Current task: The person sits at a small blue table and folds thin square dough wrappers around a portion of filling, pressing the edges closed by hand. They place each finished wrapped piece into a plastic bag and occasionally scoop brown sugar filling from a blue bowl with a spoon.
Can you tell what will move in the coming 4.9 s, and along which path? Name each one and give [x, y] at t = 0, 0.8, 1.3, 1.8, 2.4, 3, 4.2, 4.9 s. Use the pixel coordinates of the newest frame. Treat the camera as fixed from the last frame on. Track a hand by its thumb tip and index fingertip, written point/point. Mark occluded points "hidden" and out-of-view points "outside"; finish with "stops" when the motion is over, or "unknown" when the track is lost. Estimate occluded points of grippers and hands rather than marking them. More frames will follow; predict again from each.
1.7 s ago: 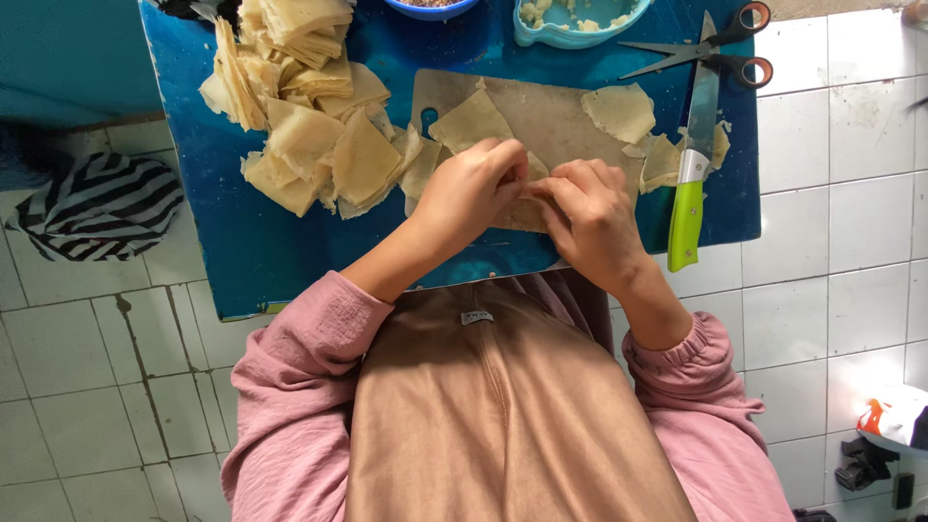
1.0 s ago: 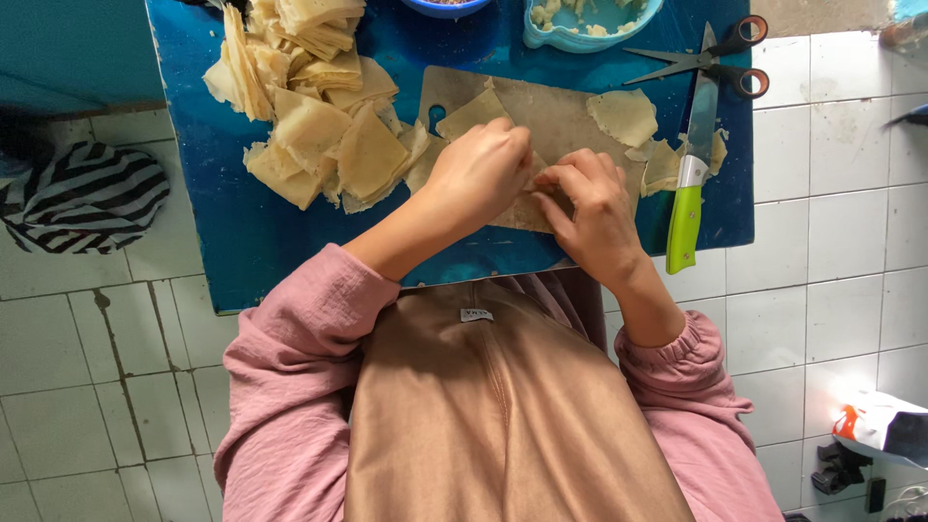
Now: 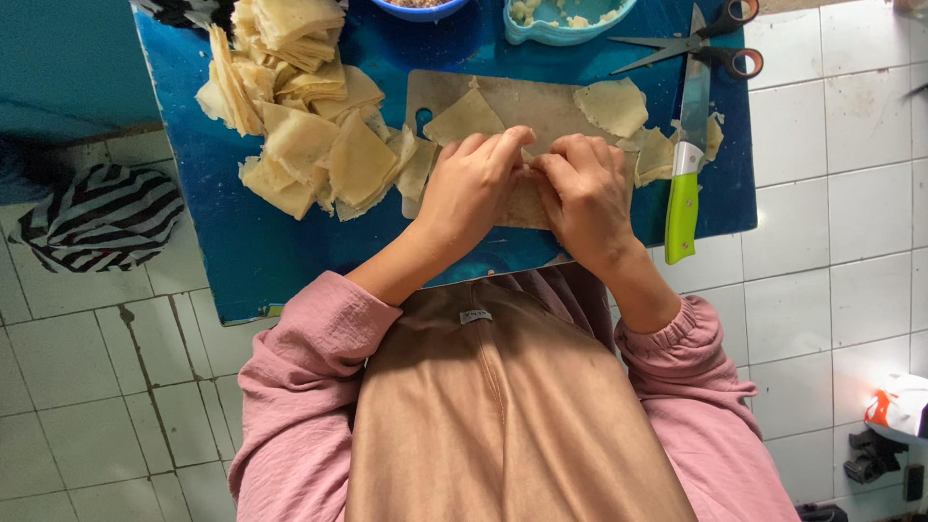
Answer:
white plastic spoon: hidden hidden outside outside outside outside [547, 125] outside
rolled dough wrapper with filling: [526, 165] [521, 147] outside hidden hidden hidden hidden hidden
thin dough wrapper: [464, 119] [464, 119] [500, 124] [507, 122] [503, 126] [499, 130] [491, 127] [501, 120]
left hand: [522, 169]/[528, 136] [470, 140]/[483, 109] [485, 139]/[458, 113] [491, 140]/[480, 123] [553, 126]/[561, 90] [478, 139]/[468, 93] [467, 142]/[448, 96] [487, 126]/[479, 122]
right hand: [536, 176]/[537, 164] [531, 162]/[528, 138] [618, 26]/[618, 28] unknown

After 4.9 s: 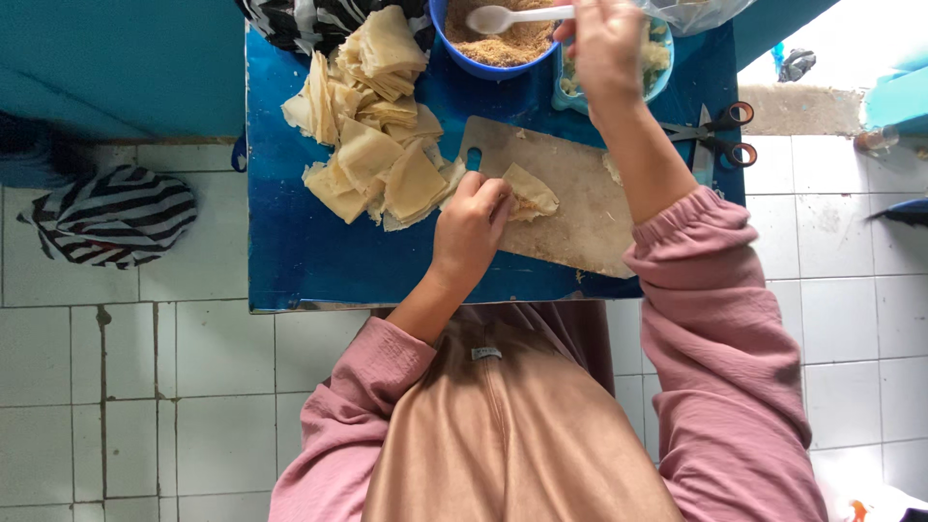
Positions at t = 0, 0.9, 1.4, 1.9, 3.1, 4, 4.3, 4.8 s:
white plastic spoon: [525, 16] [497, 17] stops
thin dough wrapper: [528, 194] [528, 158] [518, 160] [508, 156] [511, 190] [513, 194] [511, 190] [514, 169]
left hand: [511, 199]/[506, 194] [514, 159]/[504, 152] [508, 167]/[511, 159] [500, 183]/[500, 177] [505, 194]/[493, 185] [482, 216]/[492, 181] [498, 204]/[505, 165] [484, 191]/[502, 159]
right hand: outside [554, 138]/[555, 119] [531, 169]/[522, 163] [521, 163]/[526, 163] [531, 195]/[527, 188] [524, 197]/[529, 191] [519, 209]/[521, 193] [522, 178]/[521, 169]

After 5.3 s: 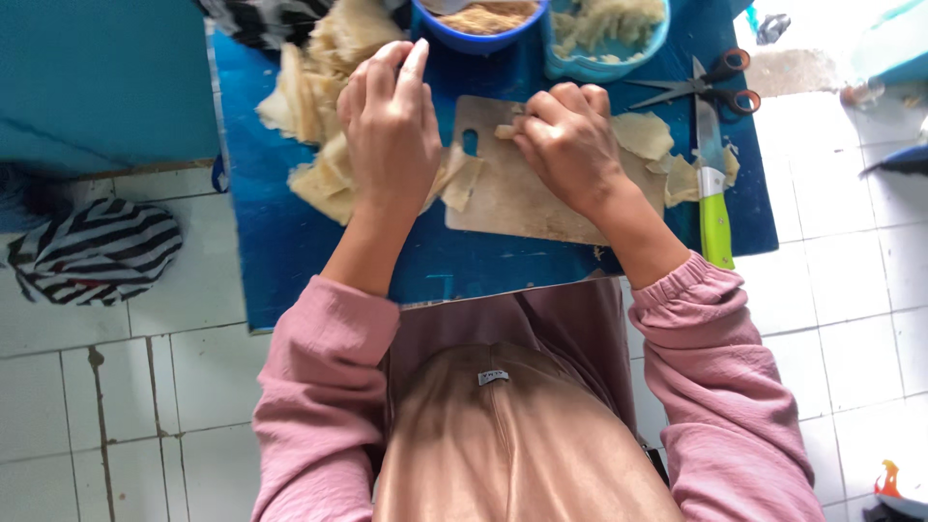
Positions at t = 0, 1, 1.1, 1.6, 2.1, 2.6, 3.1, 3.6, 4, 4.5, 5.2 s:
small stack of dough wrappers: hidden [399, 170] [401, 175] [418, 148] [436, 191] [442, 180] [463, 190] [442, 158] [430, 156] [444, 161] [433, 137]
thin dough wrapper: hidden hidden hidden hidden hidden hidden hidden [484, 126] [475, 99] stops
left hand: [426, 90]/[424, 45] [362, 155]/[354, 155] [392, 182]/[375, 181] [429, 182]/[414, 166] [389, 148]/[429, 113] [413, 165]/[434, 146] [461, 184]/[464, 164] [464, 167]/[455, 159] [433, 146]/[440, 131] [466, 172]/[465, 153] [453, 144]/[455, 130]
right hand: [517, 137]/[522, 131] outside outside/[568, 1] [422, 164]/[421, 166] [432, 161]/[430, 160] [468, 148]/[475, 140] [492, 167]/[490, 162] [507, 136]/[507, 131] [492, 139]/[490, 126] [502, 144]/[506, 133] [501, 142]/[506, 118]

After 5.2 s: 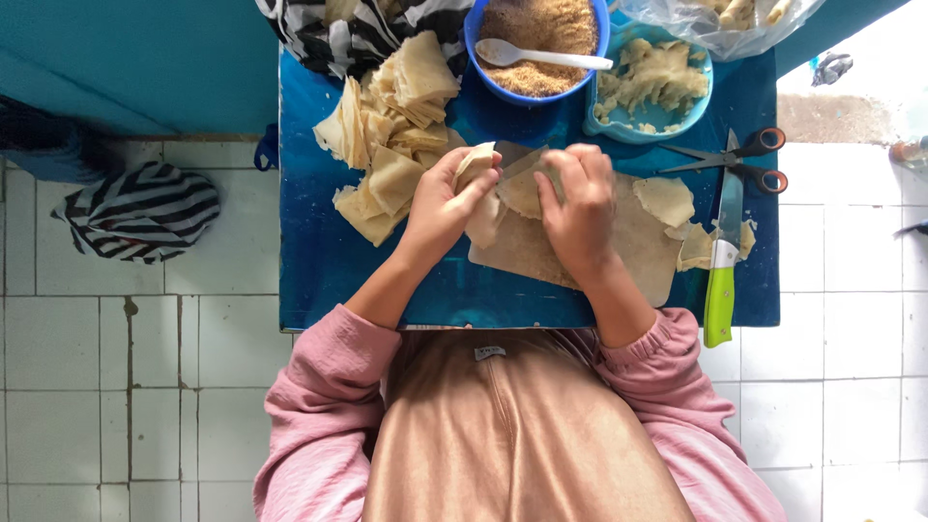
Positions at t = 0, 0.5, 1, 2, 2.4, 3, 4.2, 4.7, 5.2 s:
small stack of dough wrappers: [476, 165] [466, 169] [498, 213] [473, 181] [513, 206] [518, 205] [487, 183] hidden hidden
small stack of dough wrappers: hidden [391, 174] [391, 174] [391, 174] [391, 174] [391, 174] [373, 137] [400, 130] [426, 111]
left hand: [493, 174]/[497, 160] [469, 173]/[485, 153] [495, 209]/[502, 195] [479, 180]/[494, 182] [493, 200]/[518, 182] [503, 197]/[498, 183] [370, 111]/[337, 113] [377, 91]/[383, 73] [360, 109]/[405, 60]
right hand: [539, 176]/[548, 156] [537, 199]/[539, 189] [542, 221]/[544, 206] [539, 187]/[543, 187] [519, 216]/[521, 205] [536, 182]/[536, 174] [499, 168]/[508, 167] [412, 140]/[420, 123] [421, 129]/[417, 119]

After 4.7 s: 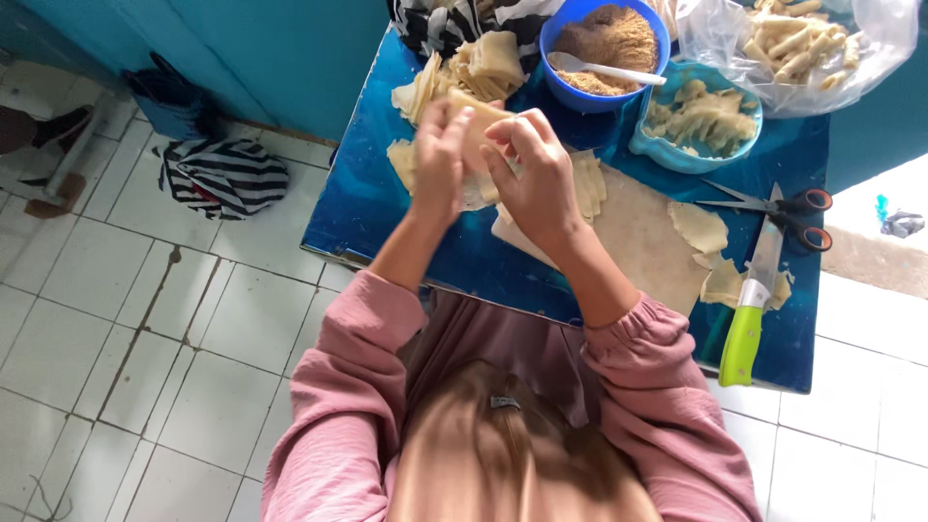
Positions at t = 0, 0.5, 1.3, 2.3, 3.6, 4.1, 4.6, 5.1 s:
small stack of dough wrappers: [476, 128] [501, 119] [501, 130] [489, 103] [540, 140] [483, 152] [538, 175] [523, 259]
thin dough wrapper: hidden hidden hidden hidden hidden [582, 142] [571, 184] [565, 250]
left hand: [464, 111]/[473, 100] [447, 114]/[495, 91] [463, 112]/[488, 92] [441, 98]/[480, 59] [526, 164]/[528, 113] [472, 128]/[488, 112] [543, 203]/[559, 190] [539, 276]/[537, 268]
right hand: [482, 149]/[493, 135] [491, 150]/[491, 140] [532, 122]/[534, 118] [495, 148]/[498, 134] [535, 163]/[537, 164] [611, 160]/[603, 145] [605, 214]/[599, 194] [578, 286]/[610, 249]

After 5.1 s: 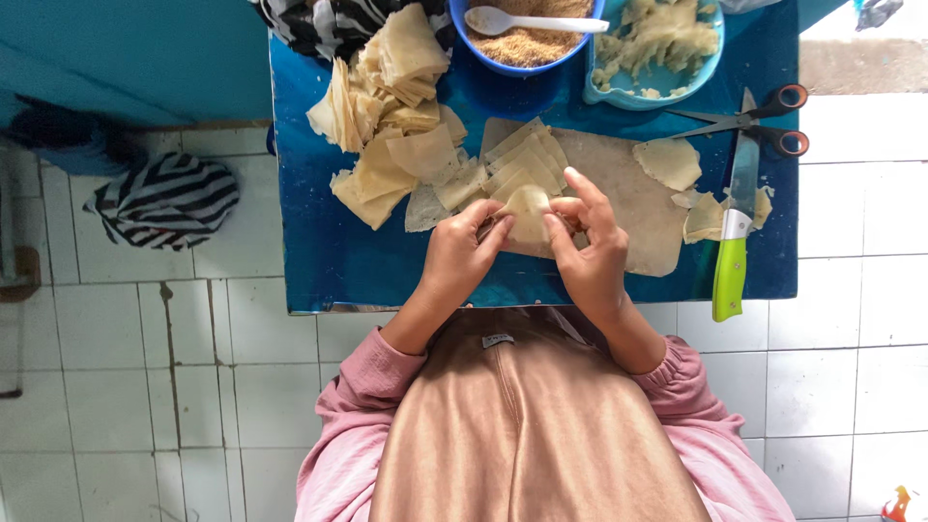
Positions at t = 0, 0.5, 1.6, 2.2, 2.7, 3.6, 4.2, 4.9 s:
small stack of dough wrappers: [487, 225] [446, 230] [520, 251] [528, 230] stops
left hand: [510, 222]/[506, 212] [471, 229]/[458, 207] [506, 236]/[497, 228] [505, 213]/[483, 196] [482, 207]/[471, 189] [517, 221]/[527, 201] [517, 227]/[524, 205] [515, 225]/[526, 187]
right hand: [551, 220]/[573, 175] [538, 221]/[540, 209] [539, 224]/[541, 209] [590, 174]/[594, 165] [656, 103]/[662, 90] [600, 206]/[562, 165] [603, 211]/[548, 193] [601, 211]/[540, 179]

